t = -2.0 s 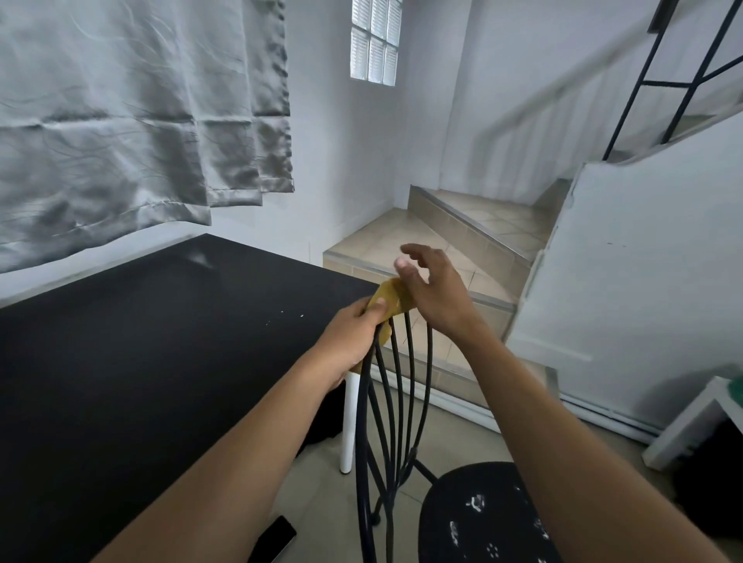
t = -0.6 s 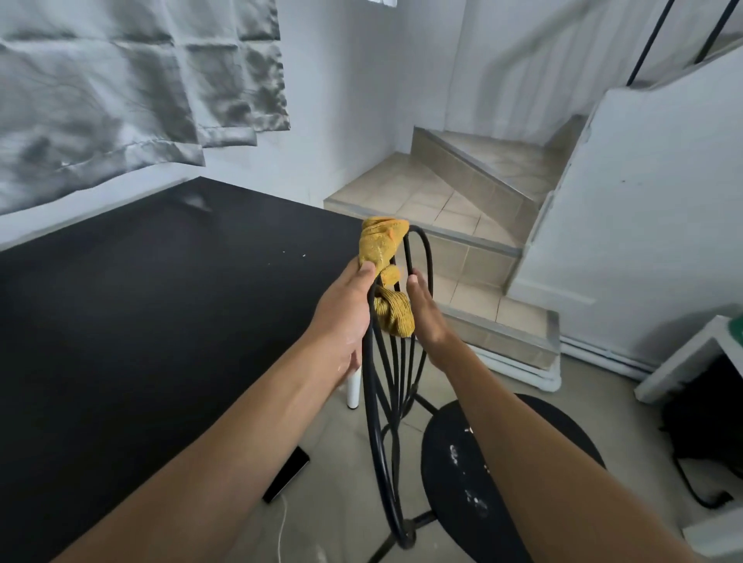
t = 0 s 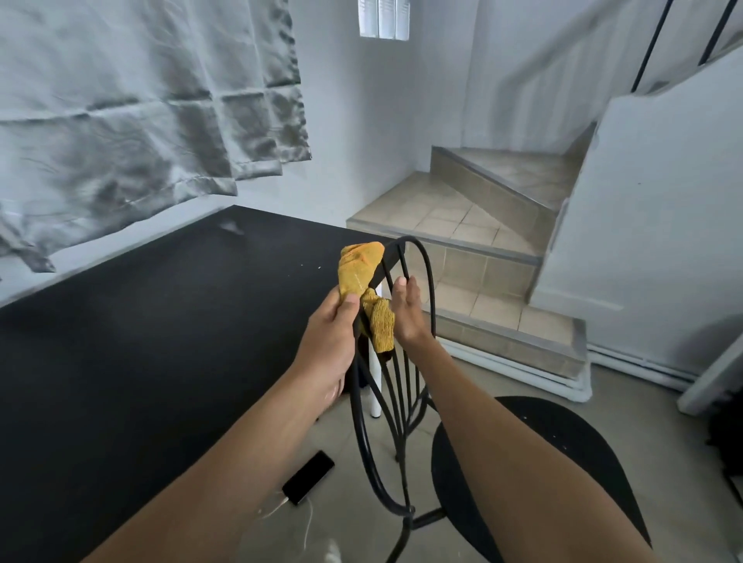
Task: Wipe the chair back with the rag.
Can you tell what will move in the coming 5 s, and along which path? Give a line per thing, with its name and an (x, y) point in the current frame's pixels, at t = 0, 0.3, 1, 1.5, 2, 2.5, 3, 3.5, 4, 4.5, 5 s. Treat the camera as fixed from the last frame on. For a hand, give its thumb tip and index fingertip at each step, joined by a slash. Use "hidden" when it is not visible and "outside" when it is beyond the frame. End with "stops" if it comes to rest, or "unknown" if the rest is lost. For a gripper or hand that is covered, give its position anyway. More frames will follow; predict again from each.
yellow rag: (366, 290) (362, 298) (351, 311) (345, 340) (370, 415) (384, 459) (411, 515) (398, 500) (391, 495) (419, 521) (414, 510)
left hand: (355, 292)/(372, 283) (348, 299)/(367, 300) (343, 307)/(342, 316) (323, 329)/(333, 318) (340, 377)/(356, 366) (369, 433)/(359, 434) (405, 535)/(408, 522) (386, 528)/(384, 497) (367, 523)/(378, 509) (402, 510)/(414, 499) (393, 508)/(399, 492)
right hand: (399, 277)/(409, 274) (387, 296)/(383, 293) (385, 408)/(389, 377) (379, 427)/(369, 432) (388, 427)/(384, 416) (428, 486)/(425, 472) outside/(475, 519) outside/(471, 516) outside/(470, 517) (428, 472)/(399, 470) (428, 495)/(420, 495)

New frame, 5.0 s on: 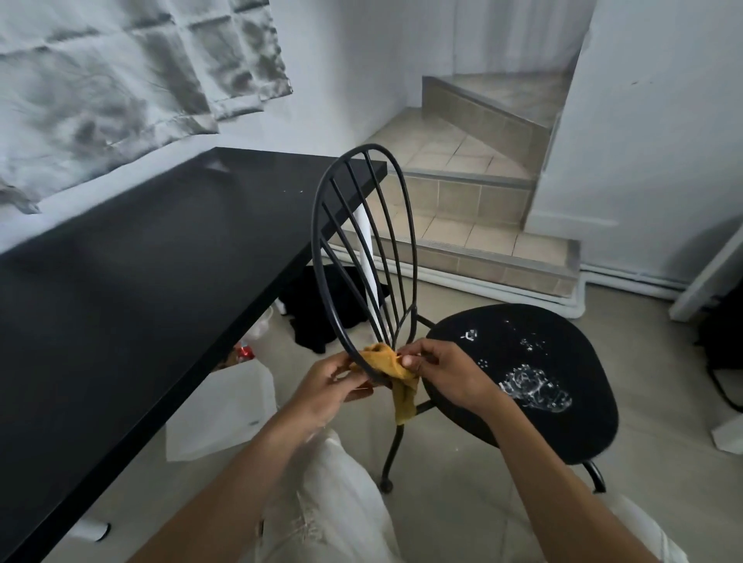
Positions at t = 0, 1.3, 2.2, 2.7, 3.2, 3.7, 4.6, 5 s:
yellow rag: (391, 374) (378, 389) (417, 394) (478, 379) (464, 384) (472, 364) (496, 363) (494, 366)
left hand: (372, 372)/(378, 361) (357, 336)/(376, 331) (398, 428)/(388, 406) (457, 382)/(449, 366) (465, 350)/(462, 339) (456, 345)/(455, 351) (465, 340)/(456, 340) (479, 314)/(474, 312)
right hand: (403, 361)/(397, 363) (396, 378)/(385, 371) (438, 365)/(438, 339) (477, 361)/(470, 331) (483, 356)/(470, 326) (503, 331)/(505, 334) (537, 344)/(550, 340) (494, 323)/(501, 341)

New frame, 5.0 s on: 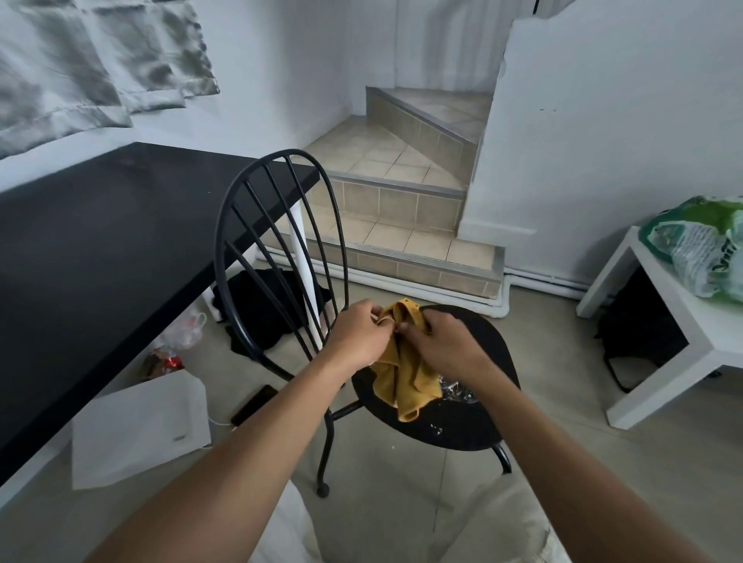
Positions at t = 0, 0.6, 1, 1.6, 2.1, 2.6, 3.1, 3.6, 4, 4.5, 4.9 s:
yellow rag: (403, 362) (383, 347) (329, 366) (260, 373) (235, 358) (244, 356) (206, 340) (221, 366) (293, 386) (353, 360) (282, 294)
left hand: (389, 315)/(386, 313) (386, 313)/(387, 321) (334, 250)/(328, 226) (239, 214)/(228, 172) (244, 199)/(241, 167) (240, 195)/(244, 170) (241, 194)/(240, 160) stops
right hand: (402, 322)/(410, 339) (409, 325)/(395, 309) (347, 341)/(322, 338) (263, 342)/(251, 370) (231, 349)/(247, 356) (235, 348)/(249, 360) (205, 297)/(219, 322) (205, 304)/(216, 331) (282, 388)/(295, 391) (383, 339)/(361, 338) (298, 287)/(264, 289)

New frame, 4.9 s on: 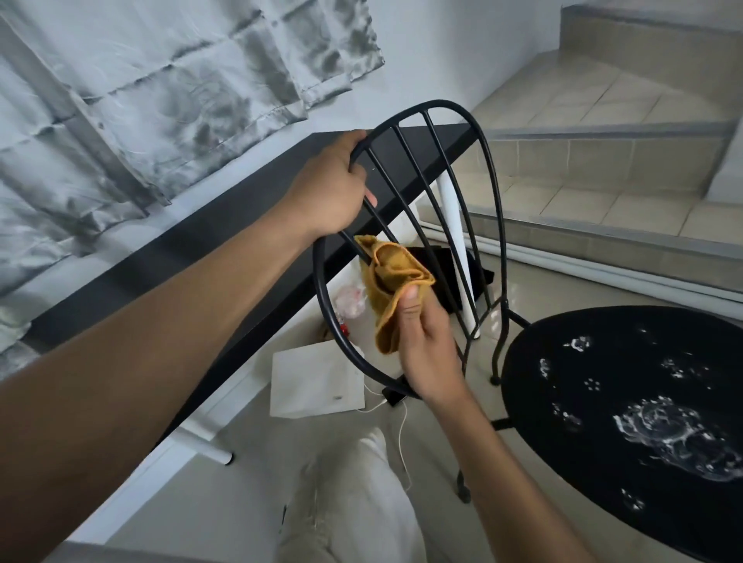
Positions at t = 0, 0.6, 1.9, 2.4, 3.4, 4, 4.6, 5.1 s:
yellow rag: (391, 288) (357, 289) (402, 337) (434, 364) (435, 369) (459, 267) (392, 250) (460, 358)
left hand: (352, 163)/(362, 125) (358, 163)/(361, 124) (371, 164)/(363, 124) (374, 160)/(371, 124) (366, 151)/(370, 127) (368, 147)/(370, 120) stops
right hand: (408, 281)/(376, 280) (356, 264)/(362, 257) (419, 325)/(401, 322) (434, 361)/(423, 348) (436, 352)/(435, 341) (479, 260)/(458, 263) (378, 227)/(383, 238) (449, 359)/(456, 362)

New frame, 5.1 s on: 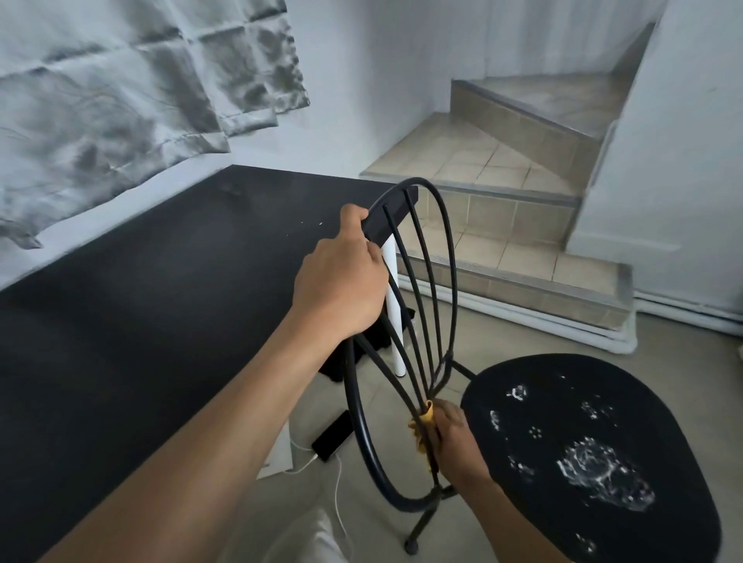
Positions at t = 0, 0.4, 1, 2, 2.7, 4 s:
yellow rag: (423, 426) (400, 391) (493, 293) (416, 387) (440, 401) (427, 337)
left hand: (365, 236)/(369, 211) (363, 233)/(366, 207) (360, 235)/(365, 208) (367, 236)/(365, 207) (364, 240)/(365, 210) (393, 191)/(417, 160)
right hand: (414, 430)/(417, 429) (406, 376)/(404, 374) (520, 266)/(492, 261) (416, 380)/(414, 382) (443, 373)/(436, 382) (423, 337)/(429, 328)

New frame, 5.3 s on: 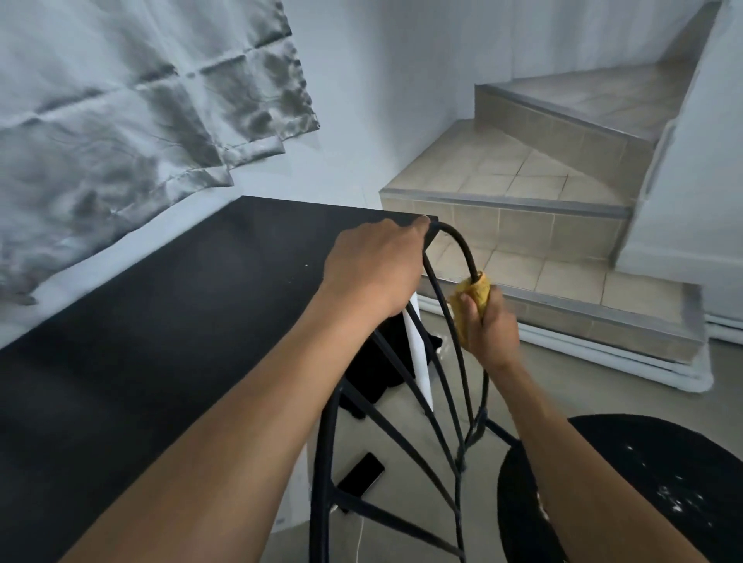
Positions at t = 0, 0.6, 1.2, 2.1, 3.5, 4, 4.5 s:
yellow rag: (468, 304) (474, 414) (477, 440) (471, 443) (466, 281) (474, 361) (462, 325)
left hand: (399, 239)/(429, 199) (391, 243)/(425, 207) (391, 244)/(421, 206) (392, 248)/(418, 215) (393, 245)/(395, 260) stops
right hand: (466, 294)/(476, 296) (472, 405)/(481, 399) (486, 431)/(484, 429) (477, 423)/(466, 425) (453, 217)/(441, 245) (488, 311)/(468, 341) (485, 294)/(468, 307)

